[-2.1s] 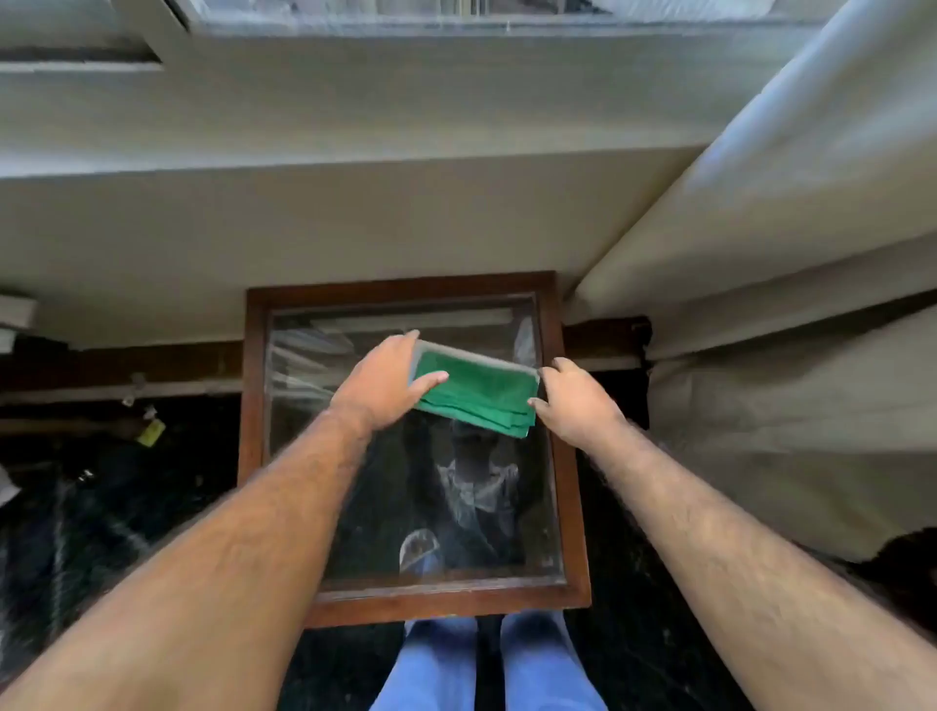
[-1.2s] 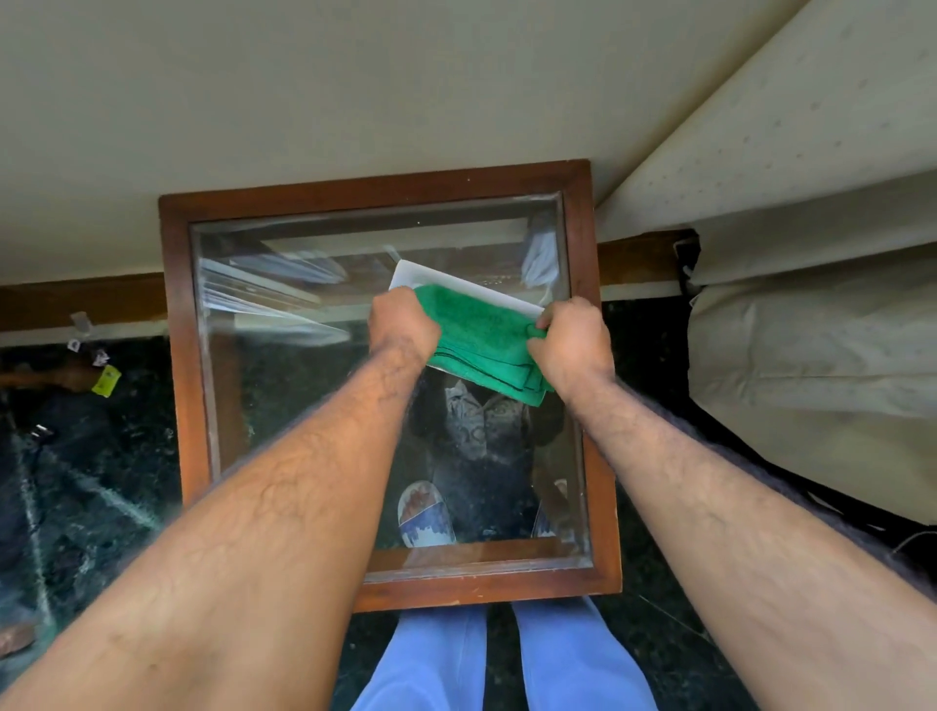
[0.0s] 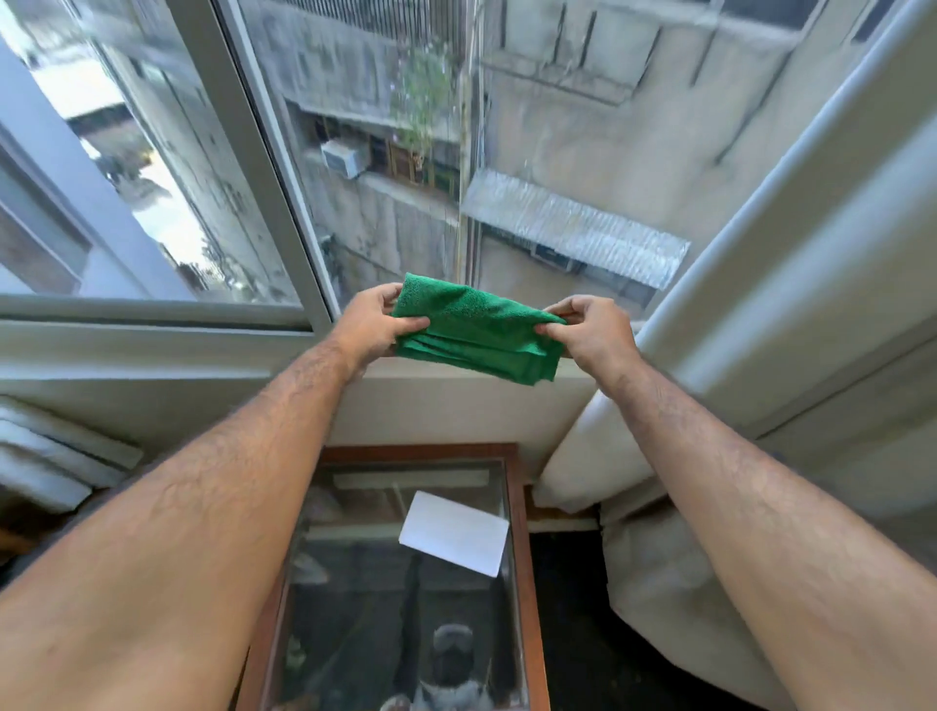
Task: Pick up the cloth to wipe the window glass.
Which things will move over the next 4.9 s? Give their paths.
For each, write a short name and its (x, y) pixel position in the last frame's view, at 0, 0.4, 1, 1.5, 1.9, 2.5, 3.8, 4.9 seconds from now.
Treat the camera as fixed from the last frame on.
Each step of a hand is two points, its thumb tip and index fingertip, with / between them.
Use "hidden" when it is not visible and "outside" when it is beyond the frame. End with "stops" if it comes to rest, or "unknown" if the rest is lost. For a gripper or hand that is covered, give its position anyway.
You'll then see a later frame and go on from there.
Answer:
green folded cloth: (477, 330) (491, 118) outside outside outside outside outside outside
left hand: (426, 328)/(424, 299) (407, 96)/(410, 73) outside outside outside unknown
right hand: (538, 335)/(541, 324) (583, 128)/(602, 113) outside outside outside outside outside outside

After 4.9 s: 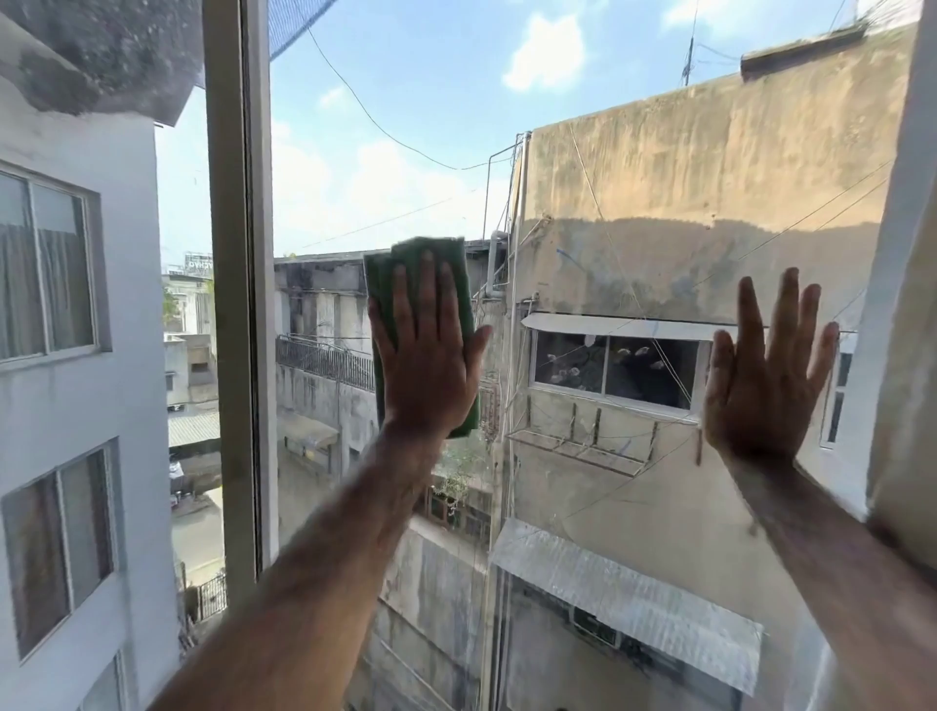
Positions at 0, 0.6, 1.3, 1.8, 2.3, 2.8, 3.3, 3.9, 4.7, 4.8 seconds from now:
green folded cloth: (423, 337) (387, 317) (374, 365) (375, 402) (565, 394) (517, 307) (542, 267) (565, 304) (624, 324) (628, 312)
left hand: (488, 320)/(438, 269) (442, 293)/(390, 243) (420, 345)/(370, 301) (425, 378)/(378, 333) (625, 410)/(612, 341) (584, 301)/(548, 241) (606, 250)/(562, 190) (626, 301)/(592, 234) (684, 327)/(665, 257) (691, 310)/(669, 241)

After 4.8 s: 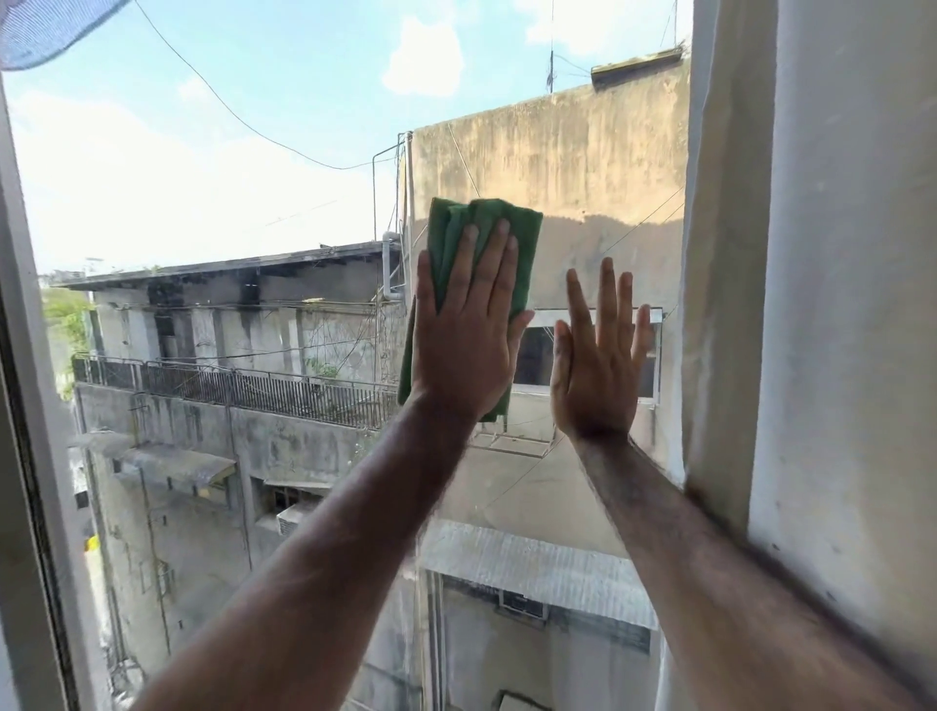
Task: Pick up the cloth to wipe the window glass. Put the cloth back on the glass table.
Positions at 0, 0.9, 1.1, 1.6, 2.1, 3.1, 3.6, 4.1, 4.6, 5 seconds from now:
green folded cloth: (468, 309) (471, 416) (369, 508) (405, 384) (216, 453) (356, 430) (352, 434) (327, 618) outside outside
left hand: (525, 303)/(497, 237) (512, 444)/(498, 384) (404, 536)/(395, 481) (471, 393)/(425, 338) (277, 450)/(219, 405) (334, 362)/(358, 316) (330, 364)/(339, 329) (232, 586)/(222, 577) outside outside
right hand: (569, 312)/(583, 265) (572, 316)/(586, 262) (569, 319)/(584, 263) (567, 318)/(582, 264) (567, 318)/(585, 263) (567, 320)/(584, 264) (505, 334)/(542, 279) (383, 623)/(386, 590) outside outside

